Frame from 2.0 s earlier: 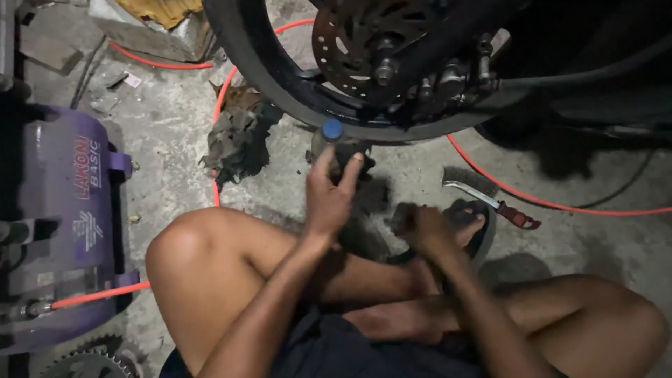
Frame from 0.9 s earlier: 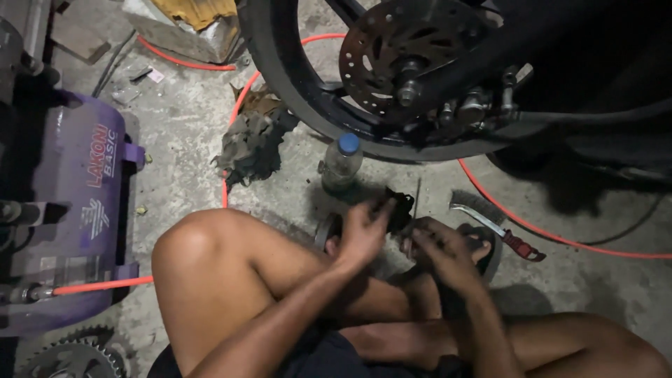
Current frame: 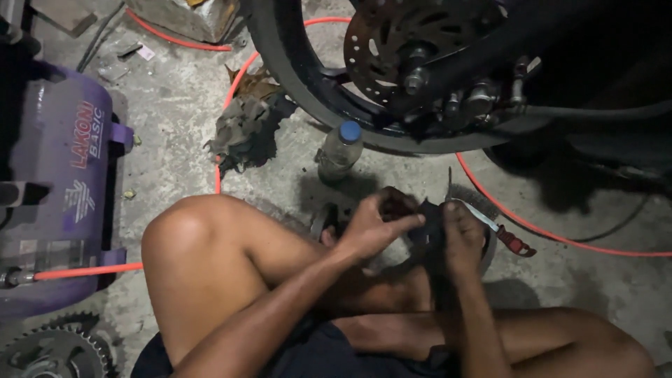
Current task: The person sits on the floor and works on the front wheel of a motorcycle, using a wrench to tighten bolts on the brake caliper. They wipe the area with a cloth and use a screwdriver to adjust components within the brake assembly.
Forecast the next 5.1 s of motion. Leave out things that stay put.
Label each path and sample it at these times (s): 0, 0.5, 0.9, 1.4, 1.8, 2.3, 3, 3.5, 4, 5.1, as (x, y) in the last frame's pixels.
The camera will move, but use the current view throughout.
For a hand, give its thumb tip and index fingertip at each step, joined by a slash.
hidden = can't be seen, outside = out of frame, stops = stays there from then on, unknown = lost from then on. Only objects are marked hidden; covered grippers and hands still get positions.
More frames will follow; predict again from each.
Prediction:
small black cloth: (422, 223) (424, 218) (421, 214) (423, 212) (423, 219) (421, 201) (404, 207) (405, 201) (408, 209) (409, 213)
thin metal screwdriver: (449, 189) (452, 195) (453, 195) (470, 195) (458, 195) (440, 211) (419, 220) (427, 231) (519, 139) hidden
left hand: (422, 220)/(412, 208) (418, 213)/(409, 197) (424, 221)/(419, 215) (388, 169)/(418, 205) (428, 230)/(422, 223) (400, 224)/(403, 187) (407, 212)/(388, 175) (402, 205)/(384, 167) (406, 211)/(405, 183) (408, 216)/(410, 190)
right hand: (453, 204)/(440, 221) (441, 226)/(440, 222) (439, 221)/(440, 225) (453, 213)/(452, 219) (445, 221)/(450, 220) (449, 218)/(436, 222) (428, 223)/(416, 242) (439, 244)/(426, 255) (544, 151)/(564, 162) (557, 87)/(581, 73)

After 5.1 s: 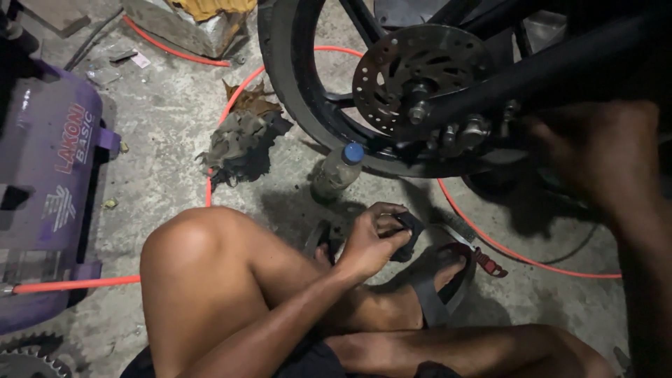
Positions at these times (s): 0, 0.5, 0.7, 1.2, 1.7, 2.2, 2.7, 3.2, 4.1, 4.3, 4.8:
small black cloth: (404, 234) (404, 232) (413, 224) (402, 228) (406, 233) (406, 232) (407, 236) (406, 236) (398, 238) (389, 234) (384, 238)
thin metal screwdriver: hidden hidden (524, 164) (526, 135) (523, 129) (520, 124) (512, 139) (521, 143) (423, 255) (428, 272) (493, 195)
left hand: (403, 237)/(406, 212) (405, 235)/(407, 209) (405, 230)/(409, 195) (402, 232)/(404, 198) (405, 234)/(408, 202) (404, 237)/(408, 205) (406, 239)/(408, 208) (400, 239)/(405, 211) (398, 238)/(407, 216) (390, 233)/(385, 202) (379, 231)/(385, 217)
right hand: (544, 129)/(564, 119) (561, 138)/(575, 136) (567, 171)/(563, 179) (545, 157)/(550, 140) (523, 134)/(548, 129) (548, 134)/(565, 134) (536, 151)/(544, 139) (536, 156)/(540, 144) (433, 272)/(431, 263) (430, 282)/(432, 276) (503, 213)/(506, 210)

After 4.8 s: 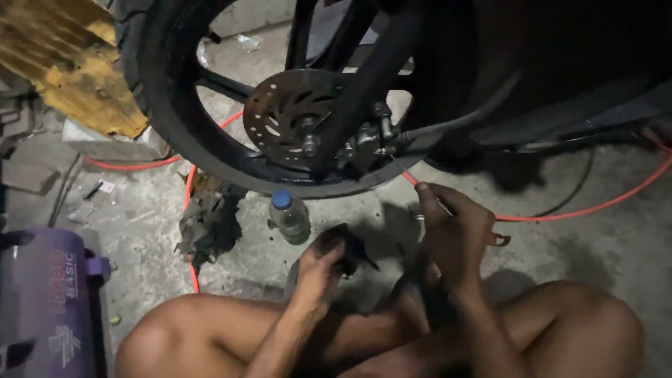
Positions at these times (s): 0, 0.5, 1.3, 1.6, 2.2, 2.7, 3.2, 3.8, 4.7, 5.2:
thin metal screwdriver: (410, 176) (408, 164) (407, 162) (405, 160) (403, 157) (389, 154) (402, 192) (374, 265) hidden hidden
left hand: (340, 247)/(346, 229) (343, 248)/(348, 233) (346, 247)/(348, 233) (345, 247)/(349, 233) (355, 241)/(351, 232) (356, 245)/(348, 236) (357, 243)/(355, 235) (337, 232)/(327, 212) (351, 240)/(350, 226) (351, 237)/(353, 226)
right hand: (423, 190)/(430, 184) (415, 172)/(418, 172) (413, 176)/(412, 170) (413, 175)/(409, 174) (407, 169)/(402, 170) (390, 155)/(388, 164) (413, 212)/(400, 220) (388, 275)/(388, 275) (389, 135)/(406, 142) (386, 116)/(410, 115)

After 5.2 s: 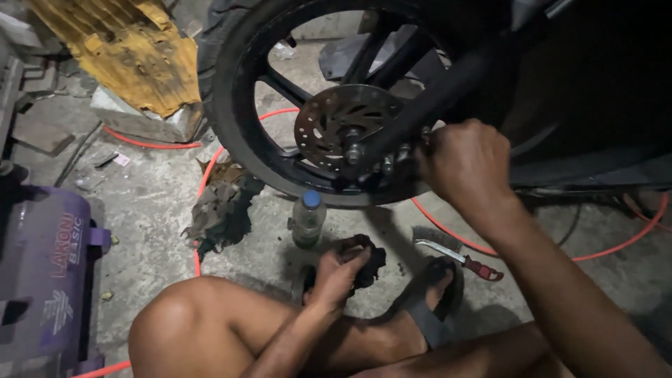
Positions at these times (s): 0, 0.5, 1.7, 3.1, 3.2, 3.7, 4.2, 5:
thin metal screwdriver: hidden (423, 159) (400, 176) (414, 149) (414, 149) (407, 176) (386, 272) (407, 207)
left hand: (367, 252)/(368, 241) (365, 252)/(366, 239) (364, 256)/(366, 238) (364, 252)/(366, 232) (364, 252)/(365, 232) (363, 252)/(366, 228) (355, 261)/(350, 229) (349, 254)/(345, 237)
right hand: (428, 144)/(448, 148) (427, 170)/(449, 174) (414, 183)/(428, 187) (430, 157)/(441, 153) (432, 158)/(440, 147) (426, 178)/(435, 173) (392, 281)/(396, 276) (416, 216)/(406, 233)

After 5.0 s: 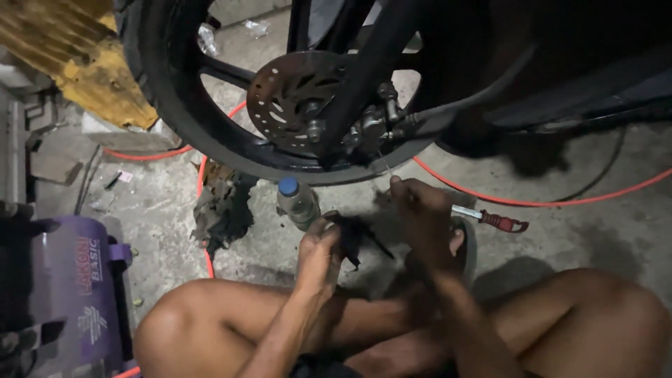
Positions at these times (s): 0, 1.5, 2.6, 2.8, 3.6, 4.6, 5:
small black cloth: (354, 237) (347, 239) (350, 237) (347, 238) (347, 241) (409, 177) hidden
thin metal screwdriver: (387, 170) (394, 148) (391, 141) (392, 141) (388, 144) (333, 229) (328, 222)
right hand: (398, 178)/(392, 198) (396, 154)/(407, 163) (397, 149)/(408, 151) (394, 151)/(406, 151) (392, 154)/(398, 156) (415, 162)/(410, 157) (399, 119)/(389, 106)

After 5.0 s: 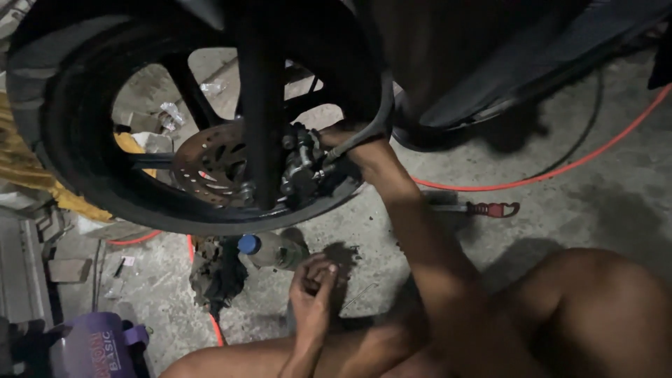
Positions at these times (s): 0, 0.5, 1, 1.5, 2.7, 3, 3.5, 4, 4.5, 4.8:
small black cloth: hidden hidden hidden hidden (340, 187) (332, 268) (334, 279) (342, 265) (349, 279) (346, 283)
thin metal screwdriver: (298, 268) (281, 263) (261, 257) hidden (313, 261) (317, 260) (324, 258) (332, 257) (353, 215) (326, 207)
left hand: (332, 273)/(325, 258) (335, 268)/(329, 253) (276, 273)/(256, 260) (313, 272)/(304, 261) (321, 270)/(319, 259) (310, 267)/(330, 261) (324, 268)/(332, 284) (331, 269)/(333, 273) (339, 274)/(328, 252) (279, 235)/(262, 223)
right hand: (339, 150)/(328, 139) (330, 144)/(324, 141) (321, 138)/(320, 128) (317, 123)/(312, 125) (345, 201)/(346, 181) (326, 272)/(322, 263) (365, 281)/(365, 279) (401, 257)/(417, 240) (357, 244)/(356, 233) (324, 212)/(317, 220)

